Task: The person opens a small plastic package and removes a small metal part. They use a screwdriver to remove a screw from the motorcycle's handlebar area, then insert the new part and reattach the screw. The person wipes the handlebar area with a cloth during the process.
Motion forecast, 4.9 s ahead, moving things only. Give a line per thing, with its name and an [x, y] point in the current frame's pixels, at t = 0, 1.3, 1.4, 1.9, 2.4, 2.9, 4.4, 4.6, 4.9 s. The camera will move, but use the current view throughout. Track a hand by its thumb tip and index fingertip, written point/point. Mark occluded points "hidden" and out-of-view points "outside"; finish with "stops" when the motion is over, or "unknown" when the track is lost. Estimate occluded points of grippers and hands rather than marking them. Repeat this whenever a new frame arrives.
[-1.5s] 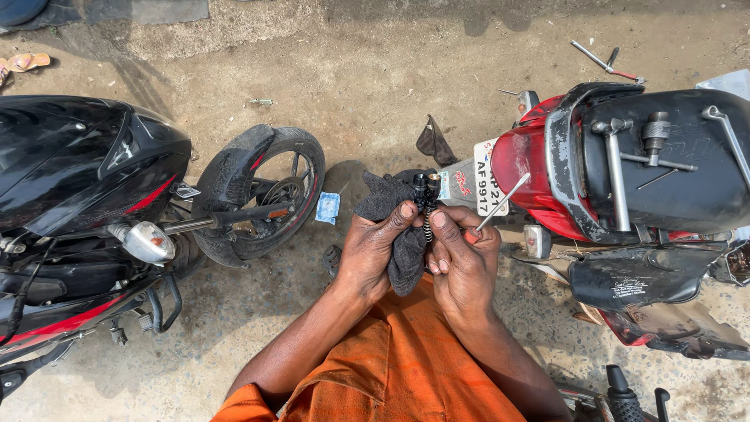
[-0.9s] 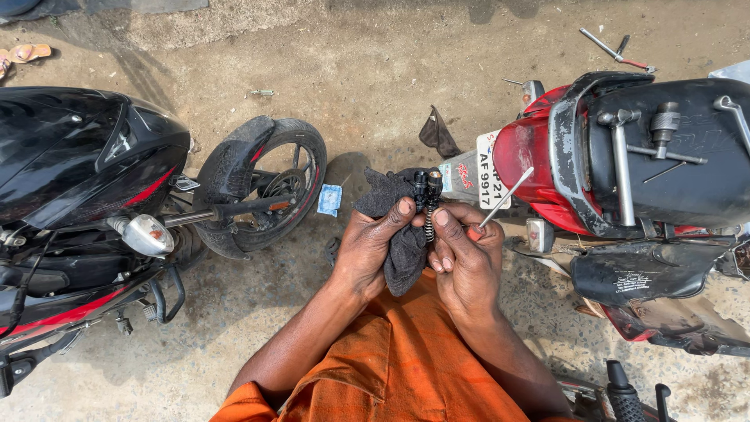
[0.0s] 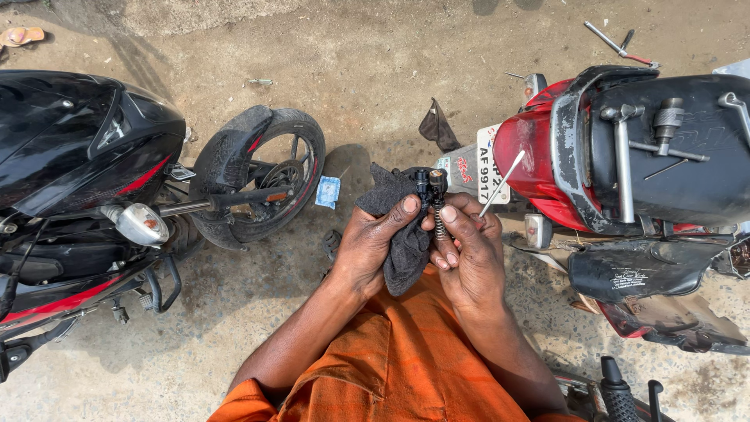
dark grey cloth: [398, 229] [393, 230] [392, 228] [388, 220] [392, 223] [401, 216] [359, 266] [332, 292] [261, 383]
red-handled screwdriver: [495, 195] [490, 198] [489, 197] [491, 197] [497, 203] [506, 202] [451, 235] [414, 261] [306, 357]
small black piston: [422, 188] [417, 189] [416, 188] [419, 189] [425, 199] [436, 206] [371, 255] [331, 283] [256, 371]
brass-tipped piston: [438, 188] [434, 188] [433, 188] [433, 189] [440, 201] [448, 205] hidden hidden hidden
small coil spring: [439, 225] [429, 228] [427, 227] [428, 229] [434, 237] [445, 239] [434, 258] [401, 294] [298, 385]
left hand: [413, 200]/[423, 205] [408, 198]/[416, 206] [408, 197]/[415, 205] [413, 204]/[416, 201] [421, 216]/[421, 209] [429, 224]/[427, 201] [373, 267]/[378, 256] [336, 297]/[339, 268] [263, 386]/[269, 357]
right hand: [451, 210]/[443, 211] [446, 210]/[434, 217] [445, 210]/[433, 217] [444, 213]/[436, 218] [449, 223]/[444, 227] [461, 225]/[454, 223] [443, 260]/[433, 226] [404, 293]/[396, 260] [307, 393]/[300, 376]

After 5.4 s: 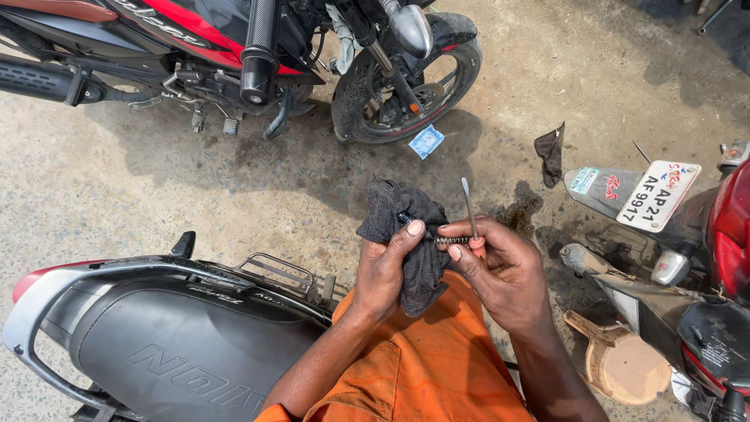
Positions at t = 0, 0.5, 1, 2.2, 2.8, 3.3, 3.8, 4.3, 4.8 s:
dark grey cloth: [410, 240] [392, 166] [401, 127] [380, 137] [340, 149] [294, 169] [245, 147] [250, 131] [251, 126]
red-handled screwdriver: [472, 223] [462, 151] [467, 117] [421, 64] [390, 49] [375, 35] [338, 33] [326, 39] [337, 6]
small black piston: [415, 226] [398, 150] [410, 113] [399, 110] [360, 65] [345, 16] outside outside outside
small coil spring: [452, 240] [439, 160] [447, 118] [400, 76] [367, 27] outside outside stops
left hand: [417, 224]/[426, 216] [397, 145]/[404, 143] [414, 112]/[414, 111] [393, 119]/[397, 117] [325, 133]/[325, 137] [272, 170]/[276, 169] [268, 159]/[274, 155] [272, 135]/[282, 127] [271, 132]/[279, 126]
right hand: [453, 249]/[447, 231] [436, 166]/[437, 153] [437, 117]/[441, 109] [403, 90]/[398, 89] [364, 58]/[361, 47] [336, 9]/[346, 11] outside [320, 18]/outside outside

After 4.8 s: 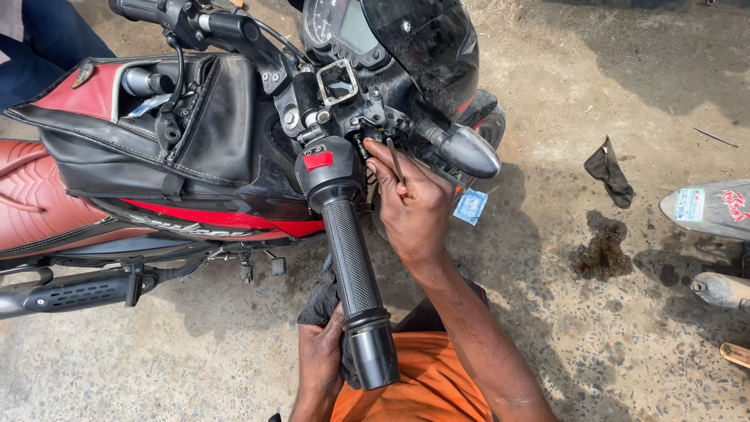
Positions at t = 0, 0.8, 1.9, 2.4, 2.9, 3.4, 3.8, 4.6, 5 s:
dark grey cloth: [322, 305] [259, 177] [315, 65] [321, 63] [334, 72] [337, 75] [336, 82] stops
red-handled screwdriver: [397, 171] [393, 136] [389, 134] [382, 204] [375, 197] [382, 232] [382, 270] [380, 255] [385, 259]
small black piston: [364, 152] [358, 139] [358, 148] [356, 150] [363, 169] [371, 208] [373, 249] [372, 235] [373, 240]
left hand: [345, 304]/[350, 290] [242, 159]/[257, 152] [336, 61]/[332, 78] [343, 63]/[337, 73] [351, 70]/[340, 92] [352, 81]/[346, 93] [350, 95]/[344, 103] stops
right hand: [375, 164]/[373, 138] [365, 147]/[375, 146] [367, 155]/[380, 155] [386, 229]/[389, 192] [383, 237]/[386, 201] [392, 271]/[395, 233] [385, 312]/[399, 272] [390, 297]/[395, 250] [389, 290]/[401, 258]

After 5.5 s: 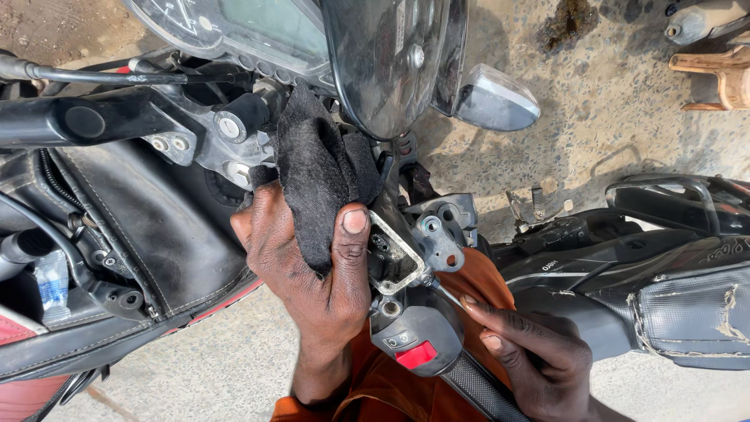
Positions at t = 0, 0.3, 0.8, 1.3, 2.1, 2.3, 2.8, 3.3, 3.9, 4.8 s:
dark grey cloth: [319, 170] [308, 175] [169, 156] [149, 119] [227, 154] [241, 161] [255, 184] [262, 186] [265, 159] [271, 140]
red-handled screwdriver: [458, 301] [428, 294] [427, 295] [407, 292] [407, 294] [410, 292] [411, 308] [407, 314] [431, 295] [432, 250]
small black piston: [430, 282] [394, 268] [412, 280] [399, 278] [387, 278] [388, 276] [381, 293] [376, 298] [398, 267] [403, 223]
left hand: [361, 207]/[340, 189] [337, 201]/[314, 170] [181, 164]/[160, 129] [121, 164]/[93, 124] [216, 178]/[180, 146] [237, 192]/[204, 161] [253, 193]/[227, 157] [253, 184]/[239, 148] [271, 172]/[270, 147] [297, 138]/[290, 136]
right hand: [485, 335]/[478, 301] [457, 327]/[443, 290] [452, 341]/[441, 289] [431, 349]/[431, 288] [448, 356]/[439, 299] [457, 359]/[443, 299] [463, 358]/[444, 311] [465, 373]/[444, 318] [449, 327]/[433, 279] [432, 238]/[429, 235]

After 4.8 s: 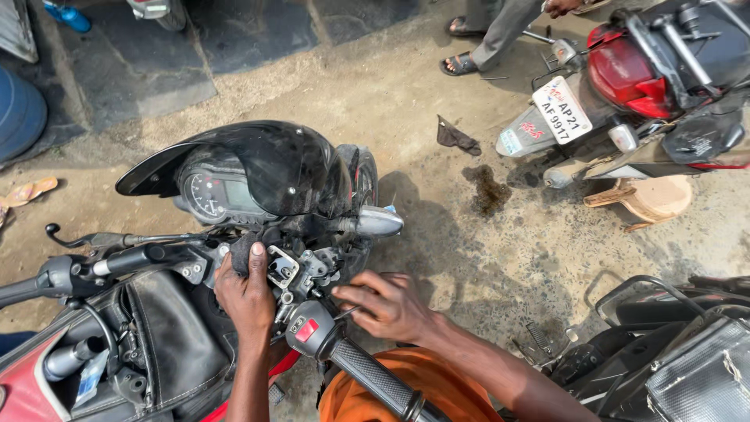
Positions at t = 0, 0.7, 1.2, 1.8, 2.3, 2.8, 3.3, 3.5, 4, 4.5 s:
dark grey cloth: [244, 251] [227, 255] [243, 248] [212, 250] [208, 242] [215, 241] stops
red-handled screwdriver: [349, 312] [332, 333] [429, 307] [736, 280] outside [731, 262] [748, 265] outside outside outside
small black piston: [325, 293] [356, 292] [378, 292] [741, 231] [731, 225] [700, 231] [716, 232] [718, 231] [720, 239] [722, 237]
left hand: [255, 245]/[256, 252] [240, 244]/[248, 258] [256, 239]/[258, 249] [221, 251]/[218, 242] [208, 245]/[219, 240] [209, 251]/[219, 243] [205, 252]/[212, 244] [207, 257]/[213, 249] [206, 248]/[214, 243] [209, 247]/[210, 239]
right hand: [352, 307]/[340, 295] [321, 303]/[307, 294] [386, 296]/[392, 283] [735, 240]/[742, 239] [737, 231]/[739, 231] [707, 236]/[706, 233] [725, 239]/[723, 236] [725, 237]/[725, 236] [730, 245]/[730, 244] [730, 244]/[730, 243]

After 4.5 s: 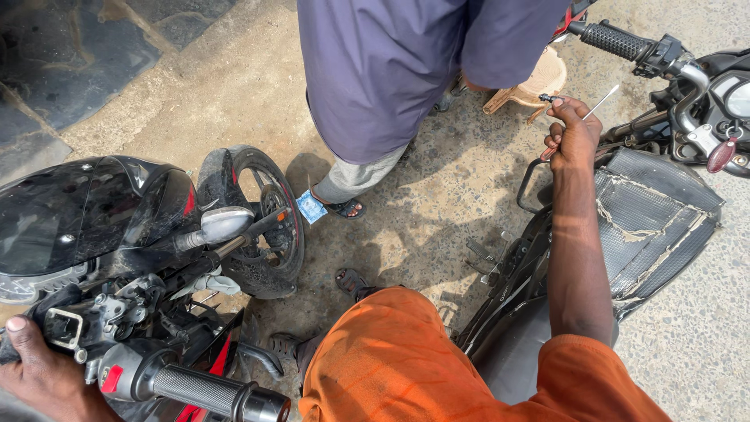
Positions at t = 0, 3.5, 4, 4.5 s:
red-handled screwdriver: [584, 118] hidden [172, 330] [184, 331]
right hand: [557, 102]/[559, 100] [196, 305]/[218, 309] [144, 321]/[141, 313] [137, 323]/[129, 317]

